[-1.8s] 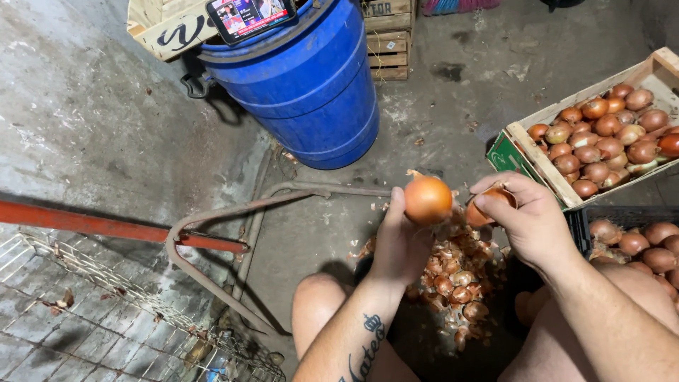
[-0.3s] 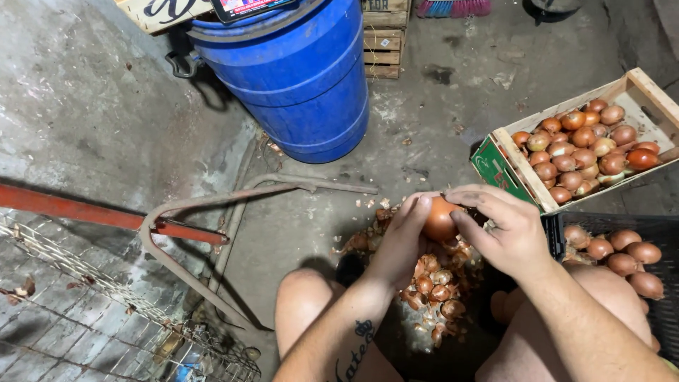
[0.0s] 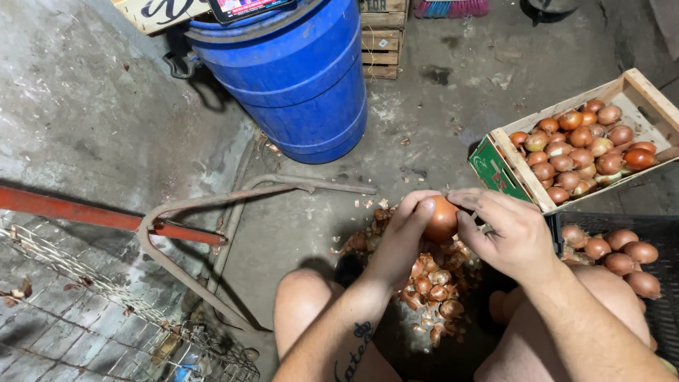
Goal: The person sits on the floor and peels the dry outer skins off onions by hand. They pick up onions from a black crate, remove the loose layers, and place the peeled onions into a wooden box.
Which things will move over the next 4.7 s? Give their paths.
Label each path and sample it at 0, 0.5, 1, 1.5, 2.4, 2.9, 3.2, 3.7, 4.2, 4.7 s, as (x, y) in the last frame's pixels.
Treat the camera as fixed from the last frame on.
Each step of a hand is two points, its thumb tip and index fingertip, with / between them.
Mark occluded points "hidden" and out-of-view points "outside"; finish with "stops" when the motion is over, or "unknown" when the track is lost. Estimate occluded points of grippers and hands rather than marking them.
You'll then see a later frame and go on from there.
large glossy orange onion: (440, 219) (438, 219) (439, 223) (443, 222) (446, 223) (445, 223) (450, 217) (456, 218) (447, 221) (439, 220)
left hand: (426, 200)/(437, 195) (435, 209)/(434, 196) (442, 221)/(442, 199) (447, 232)/(447, 189) (452, 241)/(448, 186) (456, 245)/(446, 180) (452, 245)/(441, 175) (453, 241)/(466, 183) (473, 243)/(452, 184) (459, 233)/(449, 189)
right hand: (453, 213)/(452, 205) (458, 208)/(454, 201) (461, 212)/(465, 209) (473, 192)/(474, 178) (463, 224)/(458, 203) (461, 214)/(460, 207) (473, 196)/(475, 204) (471, 198)/(463, 205) (468, 198)/(466, 220) (467, 197)/(461, 220)

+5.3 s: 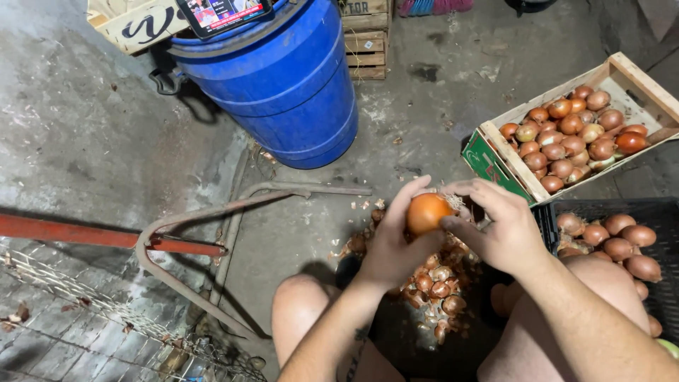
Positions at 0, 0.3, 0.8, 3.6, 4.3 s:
large glossy orange onion: (430, 214) (432, 219) (432, 219) hidden (628, 98)
left hand: (441, 234)/(428, 180) (443, 244)/(428, 173) (439, 246)/(433, 176) (259, 239)/(261, 246) (482, 204)/(470, 157)
right hand: (442, 216)/(446, 196) (449, 204)/(451, 202) (462, 191)/(467, 193) (606, 245)/(605, 244) (451, 161)/(447, 174)

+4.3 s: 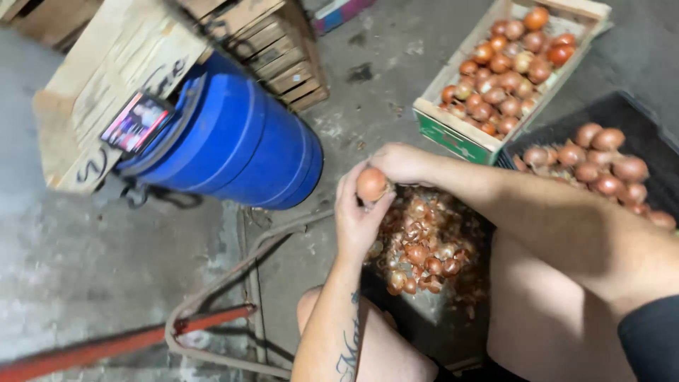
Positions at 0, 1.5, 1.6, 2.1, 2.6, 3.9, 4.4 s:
small copper onion: (371, 185) (345, 172) (345, 170) (353, 168) (366, 166) (370, 169) (374, 170)
left hand: (394, 194)/(363, 161) (317, 180)/(337, 165) (319, 179)/(335, 165) (336, 175)/(337, 175) (346, 183)/(345, 181) (341, 178)/(331, 163) (349, 179)/(353, 169)
right hand: (367, 163)/(374, 173) (351, 193)/(336, 159) (353, 190)/(340, 158) (357, 189)/(345, 162) (373, 184)/(357, 152) (375, 183)/(362, 160) (379, 176)/(372, 163)

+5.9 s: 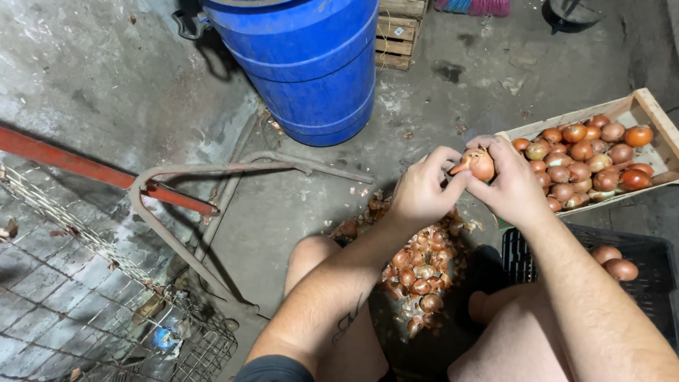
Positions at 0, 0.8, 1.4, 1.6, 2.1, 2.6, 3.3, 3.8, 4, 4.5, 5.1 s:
left hand: (466, 173)/(459, 160) (453, 160)/(447, 168) (453, 158)/(453, 144) (467, 177)/(466, 145) (460, 173)/(461, 150) (437, 153)/(439, 155) (429, 150)/(431, 154) (466, 169)/(466, 154) (461, 165)/(462, 151) (453, 174)/(462, 152) (454, 172)/(462, 150)
right hand: (466, 175)/(471, 148) (459, 177)/(470, 142) (471, 182)/(501, 144) (469, 185)/(476, 149) (466, 186)/(476, 147) (465, 191)/(471, 152) (485, 183)/(479, 145) (503, 153)/(475, 149) (492, 162)/(473, 148) (476, 174)/(468, 148) (477, 176)/(472, 148)

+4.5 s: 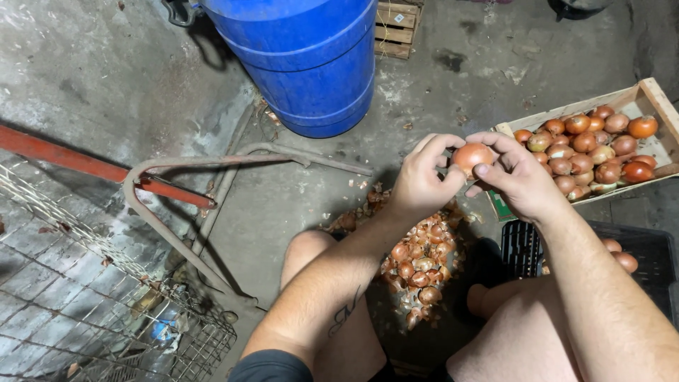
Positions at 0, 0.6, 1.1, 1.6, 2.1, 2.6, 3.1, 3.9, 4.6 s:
left hand: (453, 169)/(462, 146) (454, 166)/(463, 144) (440, 160)/(461, 141) (451, 161)/(450, 162) (470, 173)/(472, 145) (459, 159)/(468, 143) (453, 157)/(461, 149) (445, 163)/(461, 149) (446, 159)/(463, 144)
right hand: (477, 168)/(468, 141) (477, 170)/(473, 141) (484, 166)/(478, 135) (480, 168)/(479, 138) (496, 154)/(479, 144) (499, 150)/(466, 145) (475, 180)/(465, 148) (463, 192)/(464, 151) (467, 194)/(466, 152)

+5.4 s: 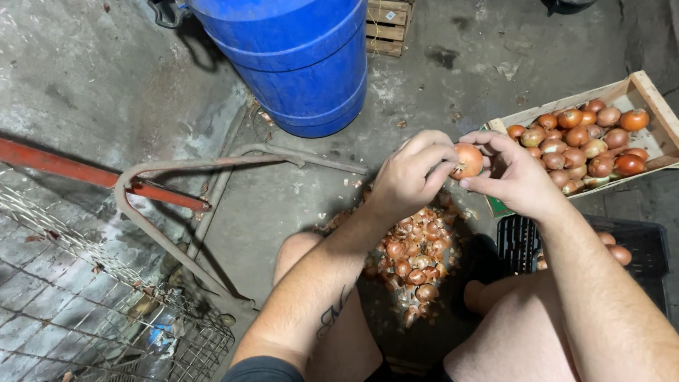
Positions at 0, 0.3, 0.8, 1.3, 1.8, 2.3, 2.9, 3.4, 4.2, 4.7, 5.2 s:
left hand: (448, 161)/(454, 161) (437, 153)/(442, 155) (445, 169)/(457, 149) (438, 160)/(438, 165) (450, 163)/(452, 141) (444, 162)/(449, 150) (443, 162)/(451, 142) (440, 168)/(443, 154) (443, 171)/(444, 156) (437, 167)/(439, 158) (433, 164)/(430, 163)

